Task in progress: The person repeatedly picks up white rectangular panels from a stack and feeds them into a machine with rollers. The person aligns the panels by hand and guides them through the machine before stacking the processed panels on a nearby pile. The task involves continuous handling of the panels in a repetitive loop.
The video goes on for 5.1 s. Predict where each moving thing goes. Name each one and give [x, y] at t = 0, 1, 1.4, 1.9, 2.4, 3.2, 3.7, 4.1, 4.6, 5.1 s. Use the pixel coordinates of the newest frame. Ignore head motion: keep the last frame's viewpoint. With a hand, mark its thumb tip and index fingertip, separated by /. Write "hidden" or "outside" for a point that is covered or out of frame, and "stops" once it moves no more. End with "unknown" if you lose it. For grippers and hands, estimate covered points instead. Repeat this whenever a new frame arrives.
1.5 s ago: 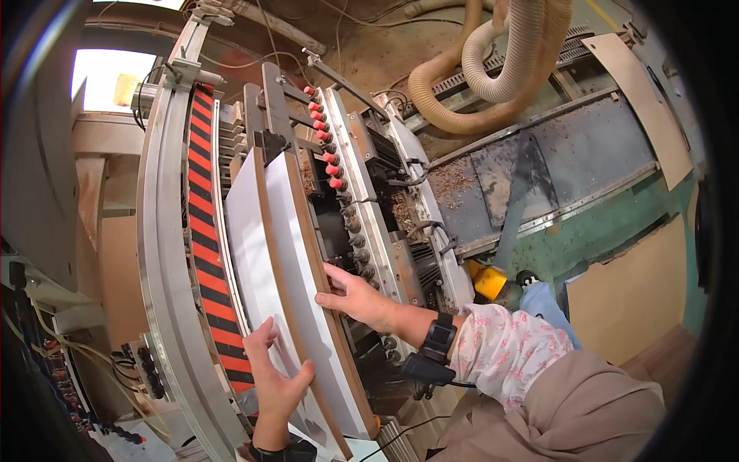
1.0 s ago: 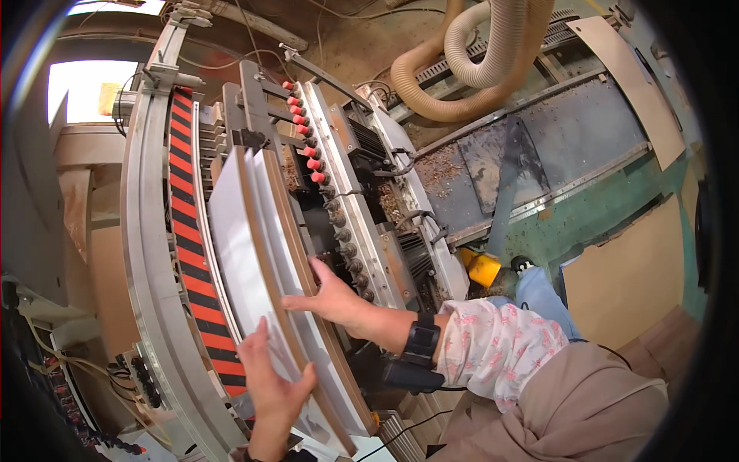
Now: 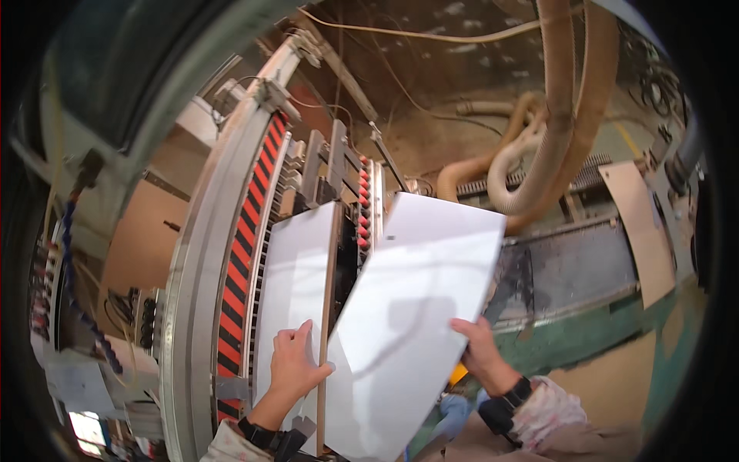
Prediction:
white rectangular panel: [410, 318] [338, 407] outside outside outside stops
white rectangular panel: [294, 312] [264, 407] stops
left hand: [326, 366]/[307, 324] outside outside outside outside outside/[278, 459] outside/[266, 459] outside outside outside
right hand: [454, 323]/[448, 311] [406, 418]/[400, 402] [339, 461]/[340, 453] [317, 451]/[315, 442] [247, 446]/[244, 436] [237, 413]/[238, 404] [228, 417]/[233, 413] [228, 420]/[227, 417] [221, 415]/[223, 414] [243, 441]/[241, 438]

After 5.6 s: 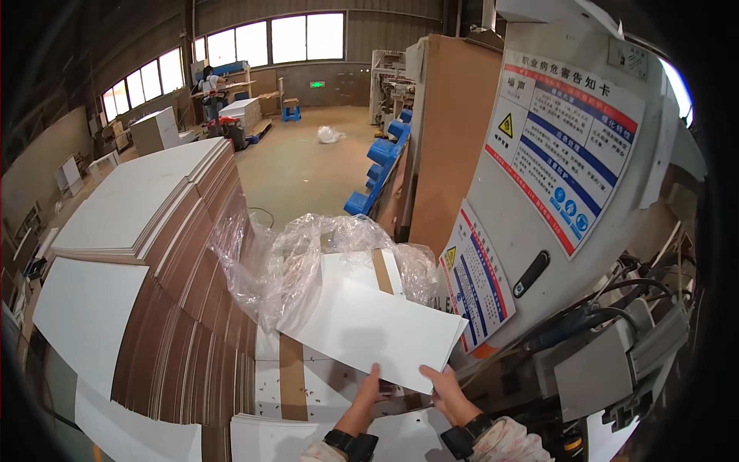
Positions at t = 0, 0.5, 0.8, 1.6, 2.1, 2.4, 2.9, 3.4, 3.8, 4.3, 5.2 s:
thin bundle of white panels: [369, 329] [474, 400] outside [609, 425] [610, 406] [615, 409] [605, 412] [608, 412] [614, 412] [616, 409] [618, 405]
left hand: [372, 363]/[388, 374] [324, 381]/[343, 365] outside/[327, 452] outside outside [581, 459]/[580, 447] outside/[589, 448] outside/[588, 455] outside/[581, 453] outside/[584, 454] outside
right hand: [422, 369]/[424, 360] outside unknown

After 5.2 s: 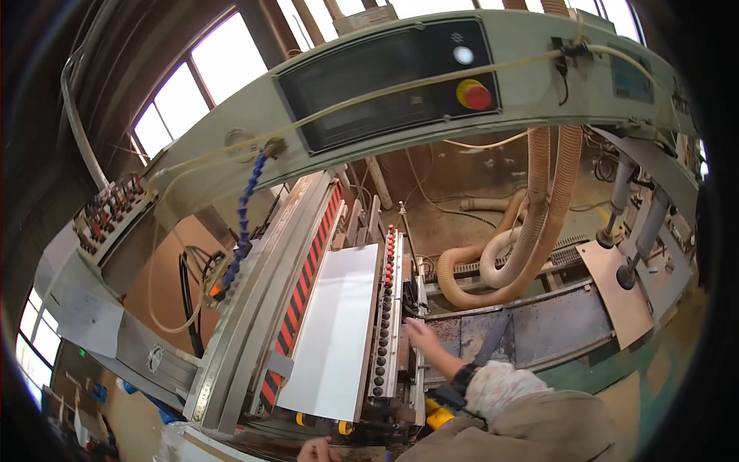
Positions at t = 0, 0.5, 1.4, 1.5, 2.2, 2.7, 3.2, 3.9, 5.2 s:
thin bundle of white panels: [335, 329] [333, 321] [342, 317] [343, 315] [316, 306] [324, 310] [319, 303] [346, 309] [327, 293]
left hand: [323, 443]/[326, 440] [357, 356]/[342, 344] [359, 351]/[348, 328] [359, 351]/[350, 323] [317, 332]/[313, 298] [323, 335]/[317, 298] [314, 333]/[311, 297] [363, 359]/[365, 333] [317, 331]/[330, 308]
right hand: [405, 327]/[407, 319] [474, 343]/[469, 348] [465, 345]/[461, 350] [456, 353]/[452, 358] [371, 312]/[368, 318] [335, 314]/[343, 328] [356, 328]/[363, 332] [366, 336]/[369, 343] [365, 324]/[362, 333]

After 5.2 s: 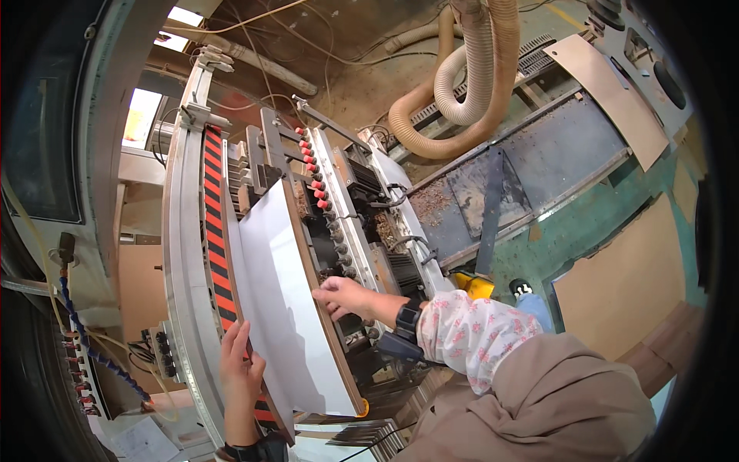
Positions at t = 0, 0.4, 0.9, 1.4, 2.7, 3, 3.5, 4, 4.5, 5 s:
white rectangular panel: hidden [309, 292] [309, 292] [418, 247] outside outside outside outside outside outside
thin bundle of white panels: [240, 306] [259, 295] [271, 294] [277, 299] [293, 362] stops
left hand: [258, 355]/[251, 325] [283, 349]/[278, 321] [309, 340]/[285, 312] [336, 323]/[312, 298] outside outside outside outside outside outside
right hand: [313, 294]/[320, 298] [294, 293]/[306, 278] [303, 292]/[305, 291] [476, 216]/[458, 207] outside/[389, 441] [375, 449]/[376, 445] outside/[375, 461] outside outside [324, 432]/[324, 424]

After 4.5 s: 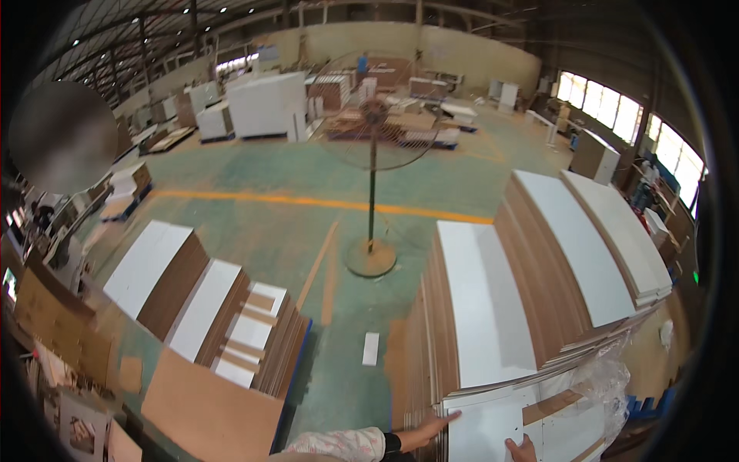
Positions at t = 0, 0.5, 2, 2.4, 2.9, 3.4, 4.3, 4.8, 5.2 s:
white rectangular panel: [485, 433] [480, 449] hidden hidden hidden hidden hidden hidden hidden
thick stack of drilled white panels: [483, 433] [483, 433] outside outside outside outside outside outside [353, 432]
left hand: [463, 415]/[446, 420] [453, 396]/[447, 402] [426, 405]/[425, 420] [469, 383]/[475, 388] [486, 389]/[487, 397] [486, 395]/[488, 398] [474, 419]/[484, 404] [448, 438]/[459, 415] [316, 399]/[323, 394]
right hand: [511, 443]/[524, 437] outside outside unknown

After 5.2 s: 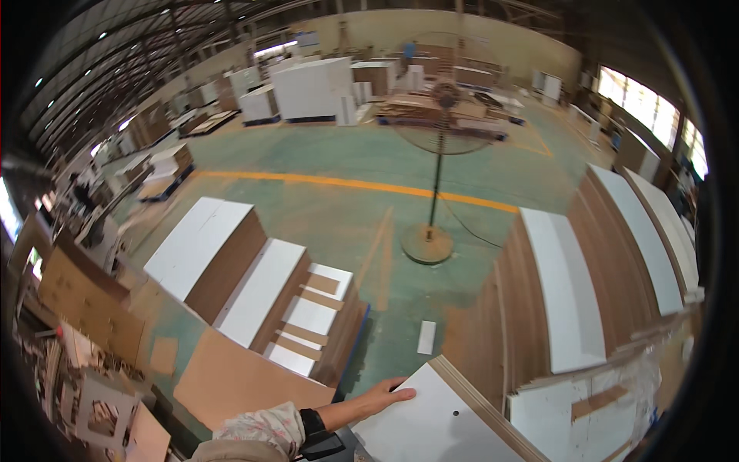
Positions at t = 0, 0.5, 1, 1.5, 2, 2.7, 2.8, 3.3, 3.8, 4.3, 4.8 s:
thick stack of drilled white panels: [445, 425] [284, 340] [252, 285] [251, 259] [245, 249] [261, 258] [261, 258] hidden hidden hidden hidden
white rectangular panel: [543, 427] [543, 427] [543, 427] [543, 427] [543, 427] [543, 427] [543, 427] [543, 427] [546, 455] [559, 455] [548, 460]
left hand: [415, 392]/[413, 386] [241, 358]/[252, 366] [220, 354]/[235, 360] [217, 335]/[230, 341] [210, 324]/[222, 331] [264, 373]/[270, 379] [267, 362]/[274, 368] [413, 395]/[407, 402] [498, 405]/[485, 412] [513, 385]/[514, 397] [494, 398]/[494, 409]
right hand: outside [409, 332]/[406, 340] [314, 265]/[325, 271] [324, 248]/[310, 257] [311, 243]/[301, 254] [421, 360]/[419, 367] [434, 394]/[429, 400] [536, 450]/[544, 448] [550, 413]/[560, 406] [550, 416]/[552, 421] [537, 429]/[552, 424]

